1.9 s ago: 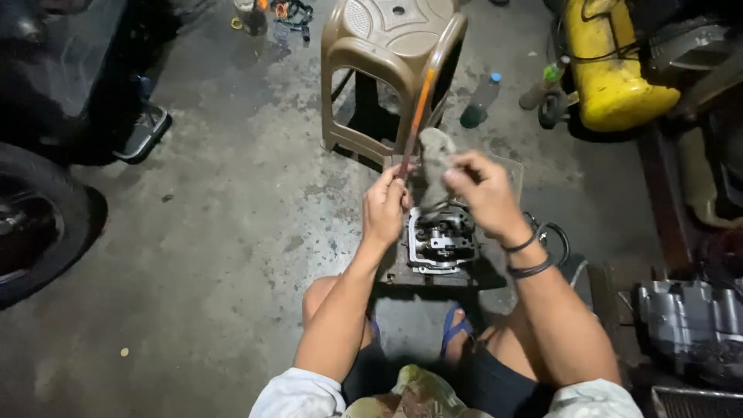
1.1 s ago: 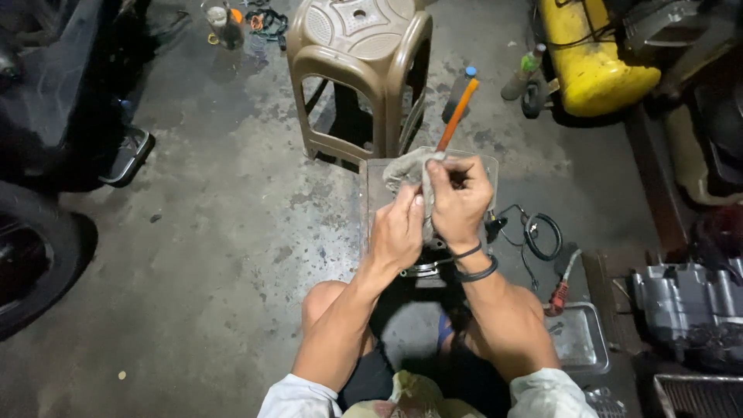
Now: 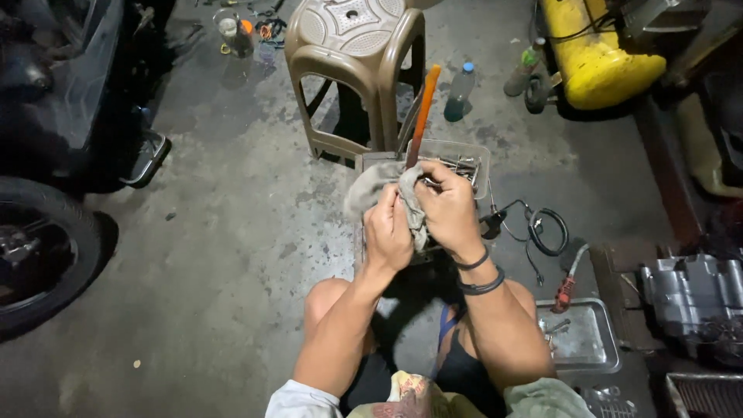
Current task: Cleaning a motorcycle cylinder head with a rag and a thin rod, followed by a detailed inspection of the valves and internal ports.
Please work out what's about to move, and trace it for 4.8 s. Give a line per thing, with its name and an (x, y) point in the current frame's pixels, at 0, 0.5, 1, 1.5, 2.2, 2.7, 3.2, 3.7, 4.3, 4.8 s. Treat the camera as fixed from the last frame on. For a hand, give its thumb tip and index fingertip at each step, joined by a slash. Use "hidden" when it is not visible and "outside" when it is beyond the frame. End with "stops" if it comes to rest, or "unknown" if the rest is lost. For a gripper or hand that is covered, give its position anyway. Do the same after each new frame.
thin orange-brown curved rod: (416, 145) (441, 140) (475, 195) (454, 167) (434, 156) (460, 143) (451, 146) (469, 143) (459, 146) (387, 177)
dirty grey rag: (389, 192) (422, 173) (511, 139) (527, 163) (423, 180) (422, 174) (435, 196) (450, 190) (449, 190) (411, 232)
left hand: (397, 196)/(414, 193) (414, 191)/(427, 190) (448, 229)/(452, 230) (430, 216)/(442, 223) (412, 211)/(426, 209) (400, 198)/(418, 191) (414, 204)/(417, 189) (424, 214)/(418, 234) (428, 212)/(431, 202) (392, 180)/(403, 175)
right hand: (415, 181)/(412, 168) (444, 155)/(427, 162) (562, 136)/(551, 131) (554, 144)/(563, 125) (434, 179)/(435, 166) (445, 170)/(438, 157) (460, 162)/(440, 164) (477, 150)/(459, 178) (473, 150)/(444, 175) (420, 208)/(408, 209)

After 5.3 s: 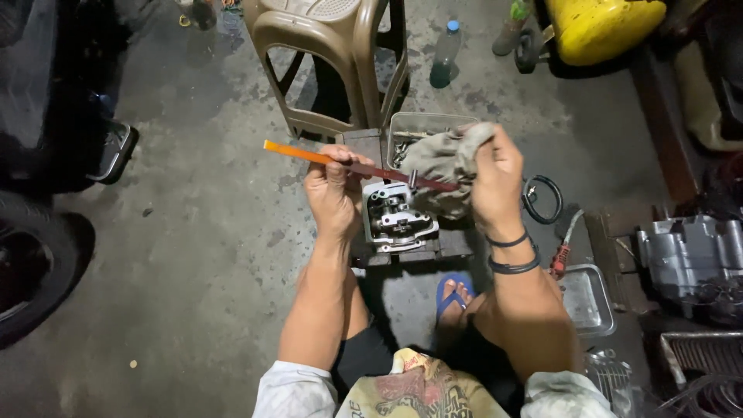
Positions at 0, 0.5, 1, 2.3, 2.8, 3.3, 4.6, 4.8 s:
thin orange-brown curved rod: (362, 168) (365, 171) (346, 168) (312, 178) (344, 162) (360, 160) (363, 157) (397, 168)
dirty grey rag: (447, 166) (431, 225) (426, 214) (392, 229) (399, 253) (405, 231) (403, 255) (421, 247)
left hand: (333, 158)/(345, 158) (345, 165)/(353, 162) (311, 167)/(320, 150) (288, 172)/(310, 140) (328, 154)/(362, 132) (348, 157)/(379, 131) (358, 163)/(382, 136) (394, 171)/(421, 148)
right hand: (482, 129)/(465, 142) (430, 172)/(426, 188) (431, 185)/(416, 175) (388, 224)/(385, 219) (383, 230)/(381, 226) (384, 232)/(387, 219) (393, 228)/(396, 222) (413, 203)/(417, 199)

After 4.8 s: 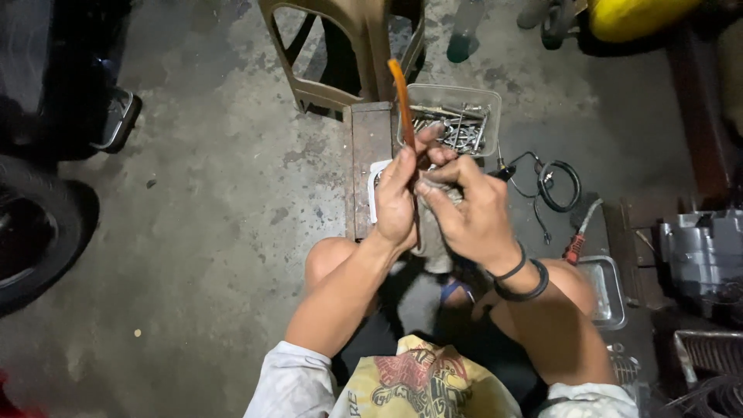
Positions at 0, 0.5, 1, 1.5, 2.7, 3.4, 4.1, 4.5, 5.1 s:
thin orange-brown curved rod: (410, 145) (418, 143) (409, 142) (429, 138) (450, 152) (462, 157) (366, 123) (285, 164) (263, 207)
dirty grey rag: (432, 232) (432, 232) (432, 227) (432, 201) (453, 177) (470, 167) (572, 77) (556, 80) (448, 109)
left hand: (406, 148)/(437, 123) (413, 148)/(441, 129) (403, 146)/(429, 123) (426, 149)/(444, 125) (443, 182)/(448, 155) (452, 187)/(461, 159) (366, 150)/(367, 126) (282, 169)/(287, 153) (269, 212)/(265, 202)
right hand: (425, 184)/(430, 180) (428, 194)/(433, 186) (417, 205)/(424, 194) (434, 168)/(439, 160) (457, 154)/(466, 145) (488, 120)/(497, 111) (634, 73)/(650, 66) (625, 57)/(622, 63) (458, 92)/(471, 64)

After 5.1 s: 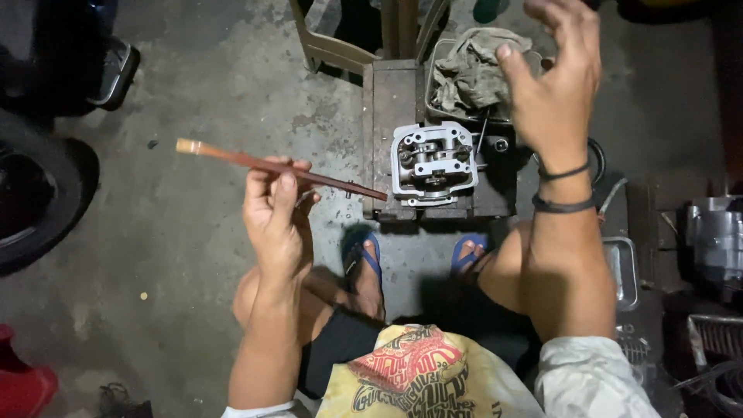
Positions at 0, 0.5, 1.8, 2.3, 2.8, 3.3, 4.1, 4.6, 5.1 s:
thin orange-brown curved rod: (282, 170) (372, 133) (481, 34) (495, 34) (479, 34) (463, 39) (461, 48) (477, 40) (488, 36)
left hand: (289, 175)/(283, 165) (380, 137)/(380, 126) (410, 202)/(408, 130) (406, 192)/(404, 121) (415, 204)/(408, 123) (400, 129)/(407, 125) (388, 148)/(393, 138) (392, 140)/(397, 132) (394, 144)/(400, 134)
right hand: (508, 45)/(529, 10) (442, 151)/(440, 134) (496, 76)/(483, 77) (509, 76)/(492, 76) (492, 76)/(486, 71) (477, 82)/(477, 70) (476, 87)/(473, 73) (485, 70)/(477, 64) (493, 66)/(487, 63)

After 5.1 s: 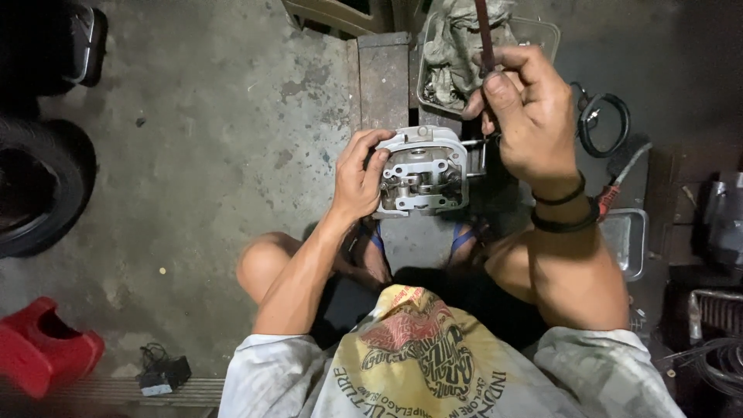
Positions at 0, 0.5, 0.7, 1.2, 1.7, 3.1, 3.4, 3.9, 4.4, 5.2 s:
thin orange-brown curved rod: (485, 35) (561, 14) (563, 11) outside outside (585, 90) (599, 108) (742, 126) (647, 100) (396, 65)
silver motorcycle cylinder head: (420, 173) (419, 183) (412, 181) (396, 163) (392, 161) (398, 165) (395, 161) (477, 228) (603, 262) (402, 184)
left hand: (382, 151)/(390, 134) (375, 175)/(380, 154) (362, 177)/(363, 157) (344, 160)/(344, 144) (340, 158)/(341, 142) (408, 164)/(362, 126) (402, 161)/(359, 125) (450, 219)/(389, 160) (568, 335)/(556, 240) (349, 225)/(333, 173)
right hand: (489, 77)/(484, 64) (555, 47)/(545, 31) (554, 45)/(546, 29) (559, 55)/(554, 35) (526, 58)/(527, 43) (617, 173)/(611, 139) (630, 180)/(628, 154) (589, 216)/(589, 177) (720, 155)/(638, 184) (467, 122)/(458, 99)

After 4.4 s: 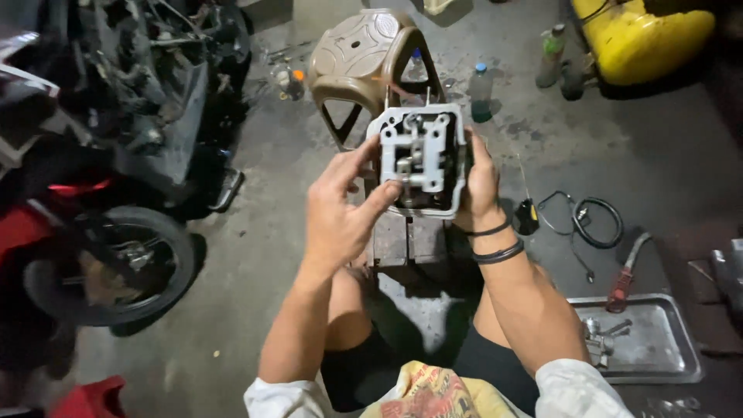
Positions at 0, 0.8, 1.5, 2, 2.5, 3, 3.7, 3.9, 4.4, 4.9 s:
thin orange-brown curved rod: (397, 91) (370, 139) (355, 146) (349, 152) (351, 137) (349, 137) (355, 150) (355, 151) (353, 168) (351, 168)
silver motorcycle cylinder head: (418, 160) (373, 197) (358, 197) (359, 208) (367, 232) (363, 230) (354, 213) stops
left hand: (400, 186)/(376, 134) (338, 215)/(334, 189) (323, 215)/(320, 202) (332, 242)/(312, 219) (324, 225)/(374, 213) (321, 231)/(365, 214) (317, 245)/(329, 211) (313, 239)/(329, 205) (312, 236)/(317, 209) (319, 242)/(317, 215)
right hand: (445, 110)/(427, 129) (408, 162)/(404, 153) (380, 170)/(377, 159) (381, 166)/(370, 159) (388, 165)/(377, 156) (381, 169)/(372, 159) (376, 169)/(370, 164) (374, 170)/(368, 163) (371, 170)/(363, 166) (372, 171)/(362, 165)

